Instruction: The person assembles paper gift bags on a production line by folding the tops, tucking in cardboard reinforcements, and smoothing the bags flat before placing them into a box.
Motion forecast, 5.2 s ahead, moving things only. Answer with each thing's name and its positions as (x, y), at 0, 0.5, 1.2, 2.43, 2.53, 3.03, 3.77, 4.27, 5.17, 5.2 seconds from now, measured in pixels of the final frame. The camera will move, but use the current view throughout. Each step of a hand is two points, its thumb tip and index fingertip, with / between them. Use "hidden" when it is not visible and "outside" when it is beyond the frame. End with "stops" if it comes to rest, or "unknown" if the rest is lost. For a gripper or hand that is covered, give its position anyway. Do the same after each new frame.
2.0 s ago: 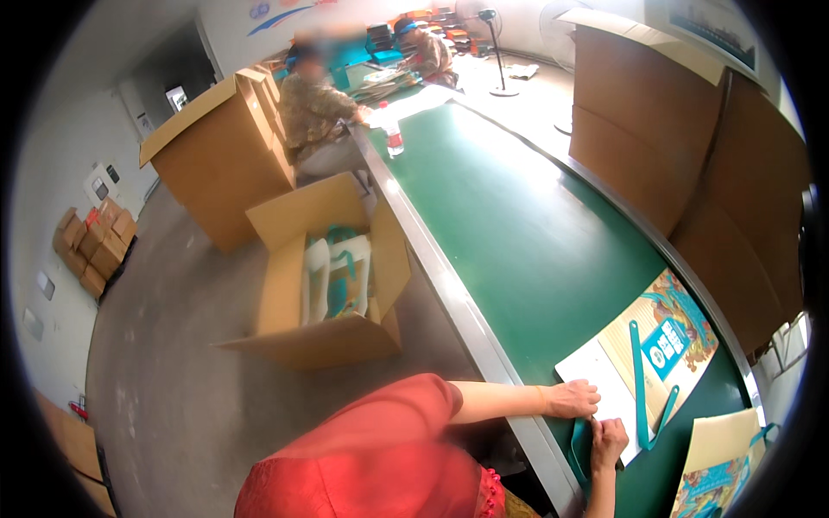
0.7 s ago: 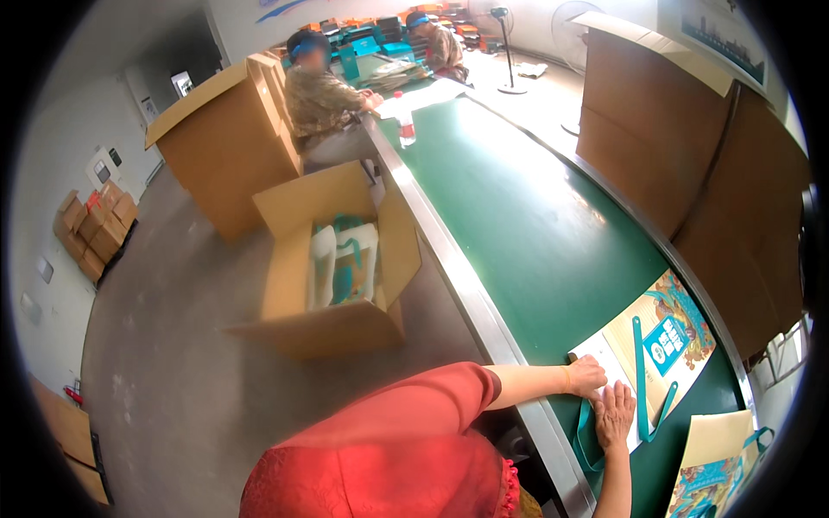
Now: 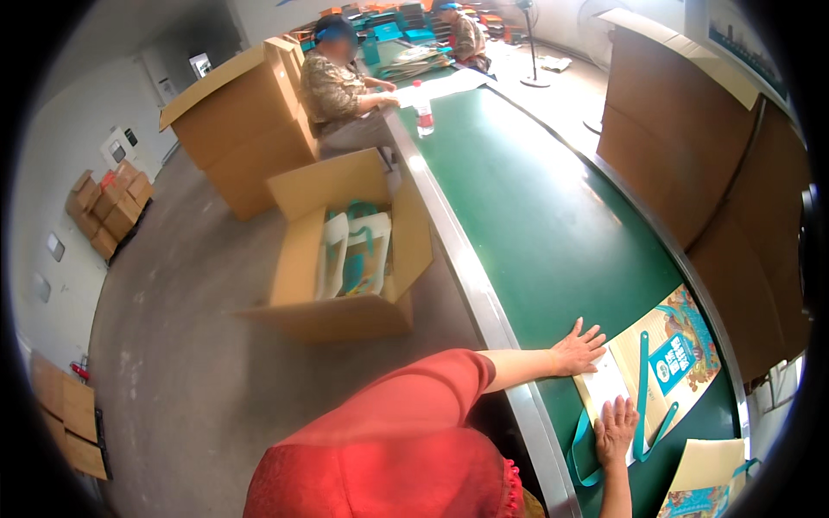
gold and teal paper gift bag with ribbon handles: (652, 372) (650, 370) (651, 363) (655, 382) (653, 379) (603, 376) (608, 369) (640, 375) (605, 409) (603, 410)
left hand: (592, 372)/(602, 349) (604, 398)/(617, 375) (591, 377)/(603, 358) (586, 407)/(589, 403) (587, 405)/(589, 403) (543, 431)/(540, 422) (550, 429)/(542, 421) (525, 439)/(526, 434) (518, 435)/(521, 430) (518, 436)/(521, 430)
right hand: (598, 423)/(607, 406) (598, 425)/(609, 406) (595, 406)/(601, 406) (629, 447)/(649, 438) (598, 456)/(620, 448) (604, 446)/(619, 434) unknown

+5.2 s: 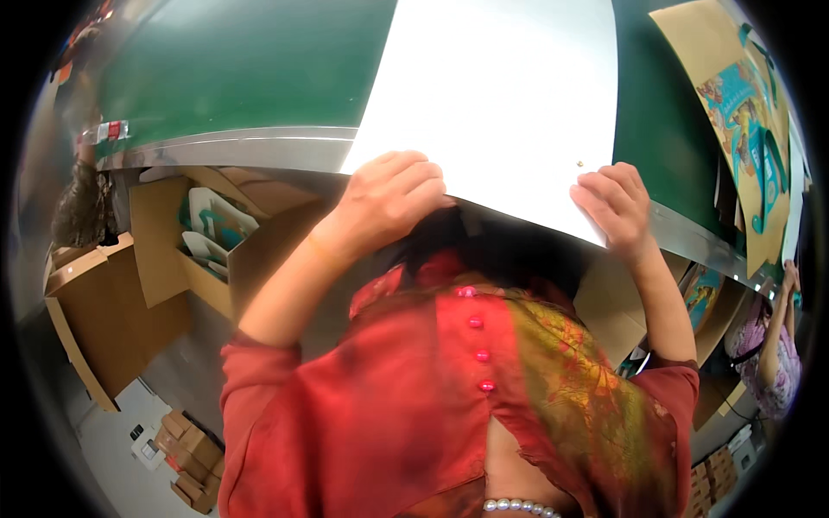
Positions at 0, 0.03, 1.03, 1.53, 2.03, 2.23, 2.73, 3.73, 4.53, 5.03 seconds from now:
gold and teal paper gift bag with ribbon handles: (499, 58) (498, 60) (501, 31) (499, 22) (499, 20) (498, 23) (500, 34) outside (501, 44) outside
left hand: (442, 195)/(433, 190) (442, 195)/(433, 191) (402, 74)/(389, 69) (481, 102)/(484, 64) (483, 106)/(480, 65) (476, 73)/(468, 59) (484, 81)/(474, 65) (431, 98)/(451, 85) (370, 158)/(403, 126) outside
right hand: (586, 198)/(582, 184) (586, 203)/(582, 188) (581, 116)/(587, 110) (576, 125)/(605, 101) (546, 134)/(560, 102) (558, 106)/(572, 92) (545, 101)/(558, 72) (606, 73)/(600, 47) (581, 149)/(580, 131) (594, 53)/(592, 77)

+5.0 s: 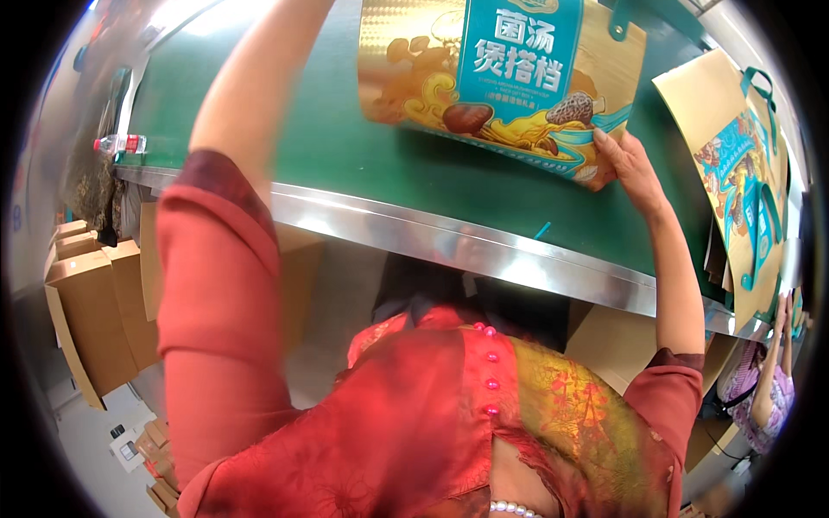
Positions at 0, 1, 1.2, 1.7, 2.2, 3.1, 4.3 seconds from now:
gold and teal paper gift bag with ribbon handles: (499, 71) (510, 45) (503, 33) (506, 37) (513, 37) (392, 95) outside
left hand: outside (435, 103)/(391, 77) (433, 102)/(400, 82) (515, 115)/(490, 70) (514, 108)/(488, 68) (257, 252)/(312, 168) outside
right hand: (597, 130)/(593, 152) (575, 99)/(607, 94) (529, 118)/(543, 73) (534, 126)/(547, 85) (600, 60)/(618, 58) (433, 168)/(437, 165) (643, 72)/(629, 58)

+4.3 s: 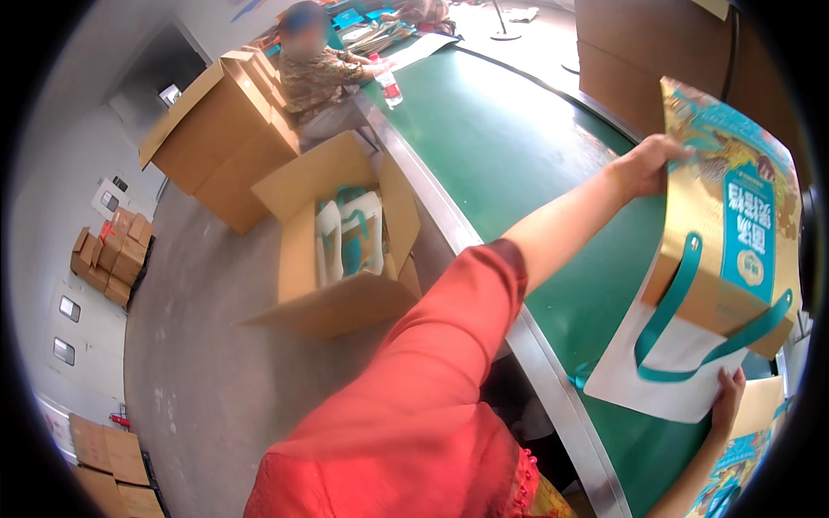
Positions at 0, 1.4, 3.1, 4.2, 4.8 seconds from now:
gold and teal paper gift bag with ribbon handles: (715, 253) (674, 325) (682, 307) stops
left hand: (694, 148)/(707, 148) (588, 346)/(589, 345) (611, 353)/(609, 345) (607, 319)/(607, 314) (614, 345)/(615, 341)
right hand: (725, 369)/(724, 355) (616, 416)/(627, 409) (624, 359)/(630, 358) (625, 370)/(631, 366) (623, 371)/(629, 366)

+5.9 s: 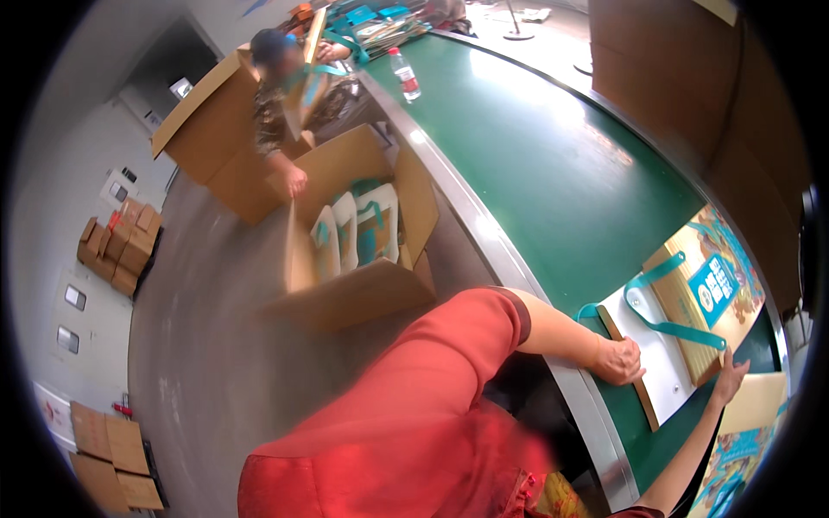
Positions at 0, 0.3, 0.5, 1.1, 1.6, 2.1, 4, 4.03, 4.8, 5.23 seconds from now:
gold and teal paper gift bag with ribbon handles: (686, 311) (685, 307) (713, 292) (682, 328) (671, 354) (684, 334) (667, 332) (669, 335) (672, 347) (672, 353)
left hand: (626, 371)/(637, 359) (622, 377)/(633, 367) (627, 376)/(631, 369) (587, 400)/(588, 399) (567, 346)/(593, 344) (597, 343)/(598, 336) (616, 386)/(641, 352) (614, 390)/(640, 357) (611, 395)/(639, 370) (605, 389)/(641, 375)
right hand: (731, 350)/(750, 360) (750, 332)/(743, 325) (789, 303)/(789, 289) (638, 441)/(658, 413) (610, 463)/(611, 463) (655, 420)/(651, 424) (665, 379)/(664, 388) (663, 382)/(662, 391) (671, 413)/(672, 410) (657, 426)/(653, 430)

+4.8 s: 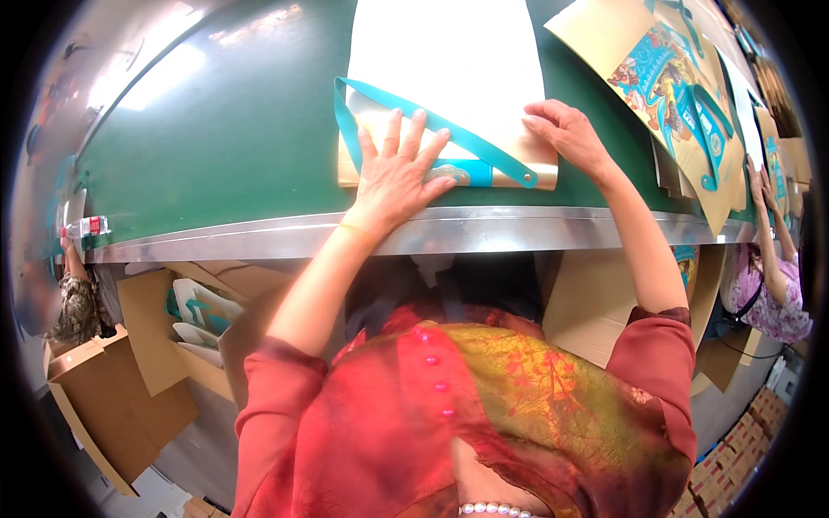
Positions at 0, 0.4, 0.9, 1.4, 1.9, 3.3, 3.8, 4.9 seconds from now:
gold and teal paper gift bag with ribbon handles: (447, 78) (446, 85) (441, 100) (438, 72) (416, 53) (418, 53) (420, 62) (399, 33)
left hand: (450, 180)/(444, 132) (434, 188)/(441, 141) (418, 215)/(427, 186) (417, 194)/(429, 168) (425, 175)/(427, 145) (398, 133)/(387, 135) (398, 135)/(382, 127) (454, 163)/(433, 108)
right hand: (529, 118)/(529, 112) (528, 148)/(533, 151) (514, 173)/(523, 151) (523, 105)/(530, 97) (485, 106)/(485, 71) (473, 117)/(484, 121) (472, 115)/(469, 85) (489, 132)/(483, 97)

